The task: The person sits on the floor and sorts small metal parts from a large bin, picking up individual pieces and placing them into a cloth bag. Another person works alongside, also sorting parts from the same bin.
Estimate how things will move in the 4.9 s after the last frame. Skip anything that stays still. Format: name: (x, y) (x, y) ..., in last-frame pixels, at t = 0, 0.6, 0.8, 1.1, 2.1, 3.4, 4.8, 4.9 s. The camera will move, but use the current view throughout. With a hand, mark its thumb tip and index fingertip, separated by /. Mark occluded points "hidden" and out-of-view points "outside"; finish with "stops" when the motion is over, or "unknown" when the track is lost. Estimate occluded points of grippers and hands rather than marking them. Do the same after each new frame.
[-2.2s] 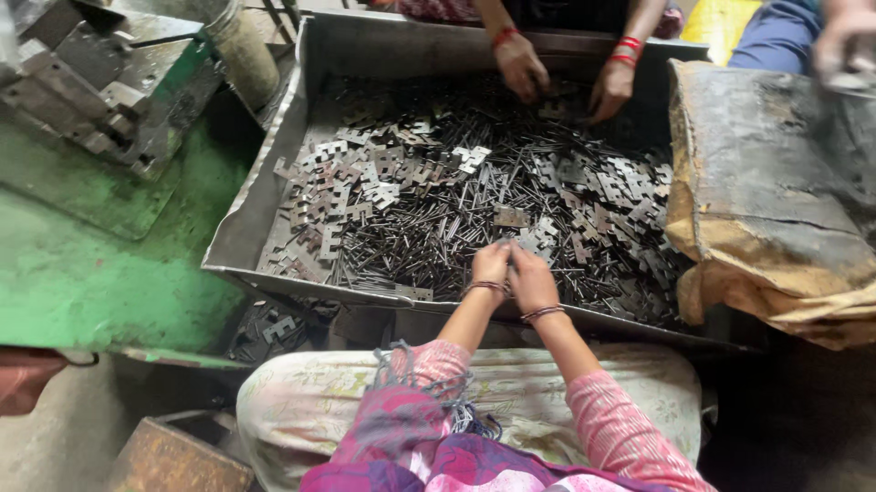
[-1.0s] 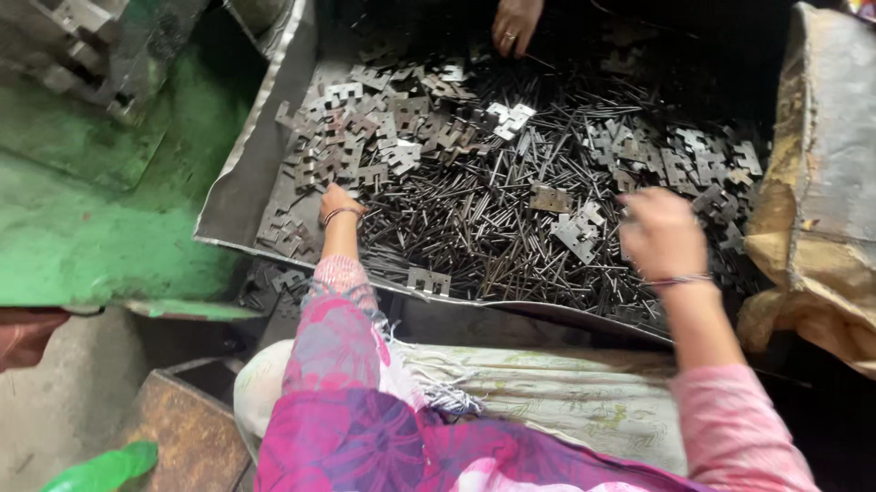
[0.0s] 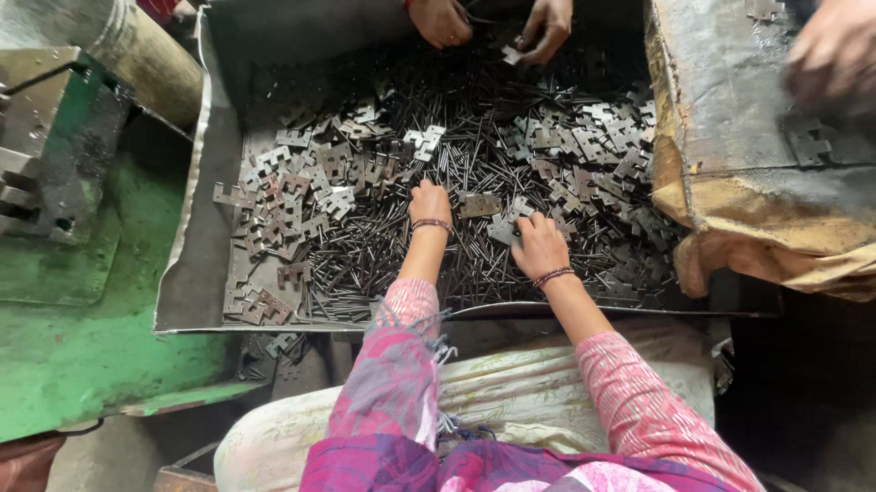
notched steel hinge leaf: hidden (442, 242) (442, 245) (462, 245) (464, 249) (462, 244) (471, 254) (472, 244)
notched steel hinge leaf: (502, 228) (502, 228) (502, 228) (502, 228) hidden (501, 234) (461, 235) (466, 225)
left hand: (437, 197)/(436, 198) (441, 239)/(442, 229) (447, 243)/(443, 231) (472, 257)/(473, 244) (471, 246)/(473, 238) (461, 242)/(461, 229) (470, 240)/(474, 232) (470, 241)/(474, 230)
right hand: (516, 242)/(519, 222) (508, 244)/(513, 229) (509, 242)/(511, 228) (468, 248)/(460, 226) (476, 247)/(481, 228) (514, 259)/(502, 234) (468, 239)/(452, 228) (471, 223)/(456, 214)

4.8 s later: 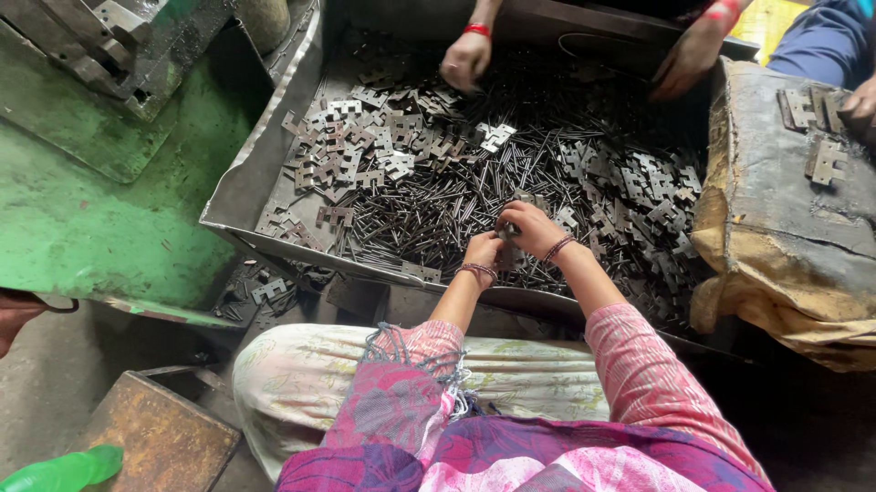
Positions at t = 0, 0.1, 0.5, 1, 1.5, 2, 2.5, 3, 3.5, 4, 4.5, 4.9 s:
notched steel hinge leaf: (504, 254) (507, 246) (509, 241) (509, 239) (502, 230) (517, 230) (512, 233) (510, 227) (659, 207) (741, 216) (828, 226) (828, 226)
left hand: (507, 241)/(512, 235) (506, 243)/(512, 233) (506, 241)/(512, 234) (506, 241)/(512, 232) (507, 233)/(506, 232) (513, 238)/(516, 225) (510, 240)/(511, 226) (509, 240)/(513, 229) (635, 234)/(639, 207) (509, 233)/(515, 217) (396, 202)/(398, 192) (363, 193)/(366, 184)
right hand: (513, 236)/(502, 222) (522, 221)/(511, 210) (512, 259)/(523, 216) (518, 259)/(521, 216) (514, 257)/(519, 237) (525, 252)/(537, 232) (520, 255)/(531, 229) (517, 254)/(527, 234) (670, 234)/(679, 217) (820, 238)/(838, 247) (707, 222)/(702, 214) (521, 230)/(532, 197)

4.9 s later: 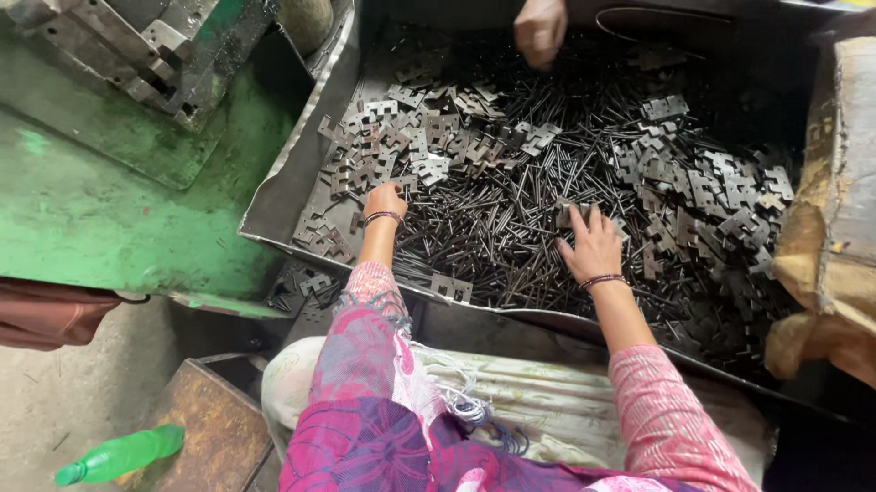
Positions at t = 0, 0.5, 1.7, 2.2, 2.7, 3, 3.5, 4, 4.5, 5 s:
rusty brown hinge leaf: (572, 215) (566, 229) (571, 239) (589, 269) (569, 255) (572, 257) (575, 262) (566, 248) (543, 244) (552, 249)
notched steel hinge leaf: hidden hidden (501, 180) (527, 251) (538, 248) (538, 251) (538, 250) (542, 253) (537, 244) (547, 238)
left hand: (396, 198)/(400, 187) (407, 207)/(403, 193) (505, 196)/(498, 192) (534, 247)/(536, 242) (543, 249)/(547, 241) (545, 252)/(547, 240) (540, 248)/(545, 239) (531, 237)/(542, 236) (533, 238)/(544, 236) (541, 237)/(551, 228)
right hand: (563, 243)/(577, 206) (554, 243)/(572, 216) (566, 259)/(587, 228) (575, 278)/(597, 253) (557, 253)/(572, 245) (568, 254)/(596, 255) (581, 279)/(590, 259) (556, 261)/(573, 259) (538, 256)/(554, 252) (546, 267)/(565, 241)

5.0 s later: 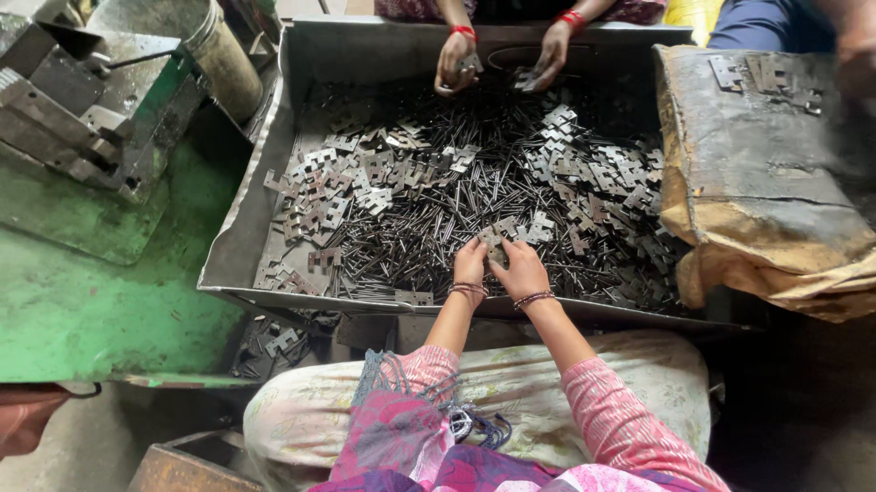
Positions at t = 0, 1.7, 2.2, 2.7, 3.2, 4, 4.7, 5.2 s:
rusty brown hinge leaf: (495, 249) hidden (766, 177) hidden hidden hidden hidden hidden
notched steel hinge leaf: hidden hidden hidden hidden (390, 197) (477, 250) (474, 255) (481, 261)
brownish steel hinge leaf: (505, 227) (505, 227) (505, 227) (505, 227) (505, 227) (505, 227) (529, 226) (485, 248)
thin steel pin: hidden hidden hidden hidden (510, 247) (492, 257) hidden hidden
left hand: (485, 244)/(493, 235) (371, 214)/(371, 207) (373, 215)/(364, 208) (363, 231)/(363, 229) (390, 211)/(387, 203) (478, 257)/(479, 245) (473, 255)/(475, 244) (472, 247)/(481, 246)
right hand: (493, 265)/(505, 240) (700, 197)/(715, 182) (511, 281)/(508, 253) (503, 274)/(485, 262) (528, 251)/(529, 247) (497, 260)/(509, 261) (541, 226)/(542, 219) (481, 241)/(483, 237)

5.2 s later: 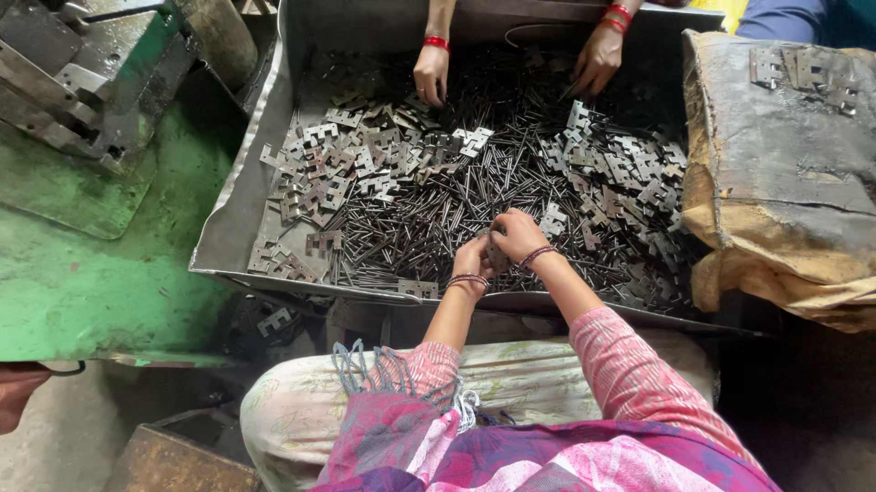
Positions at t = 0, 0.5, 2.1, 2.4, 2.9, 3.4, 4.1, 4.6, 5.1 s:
notched steel hinge leaf: (494, 254) (495, 243) hidden hidden (785, 191) hidden hidden hidden hidden
notched steel hinge leaf: hidden hidden hidden hidden (370, 208) (497, 241) (501, 230) (495, 236) (504, 247)
left hand: (482, 238)/(491, 237) (489, 243)/(494, 236) (324, 235)/(320, 229) (318, 237)/(314, 232) (373, 217)/(368, 208) (490, 244)/(493, 234) (493, 245)/(503, 233) (497, 251)/(493, 230) (500, 264)/(492, 235)

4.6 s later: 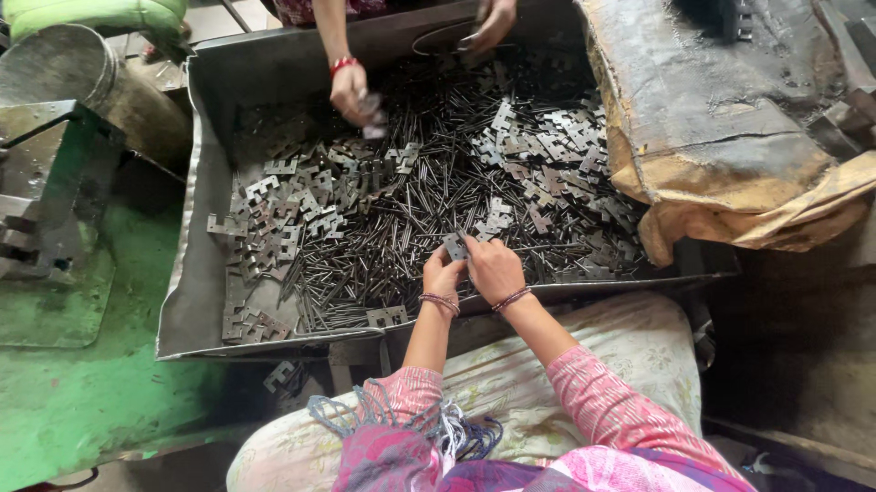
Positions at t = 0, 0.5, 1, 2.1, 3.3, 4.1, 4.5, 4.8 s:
notched steel hinge leaf: (456, 247) (468, 255) (460, 261) (441, 262) (450, 253) (452, 260) (447, 258) (448, 254)
left hand: (465, 260)/(456, 241) (470, 272)/(456, 246) (466, 270)/(445, 250) (443, 269)/(428, 251) (452, 258)/(447, 240) (450, 258)/(451, 246) stops
right hand: (470, 257)/(468, 239) (481, 241)/(479, 235) (507, 238)/(506, 227) (471, 249)/(473, 244) (507, 236)/(512, 230) (453, 245)/(452, 242) (454, 244)/(453, 236) (461, 247)/(461, 235)

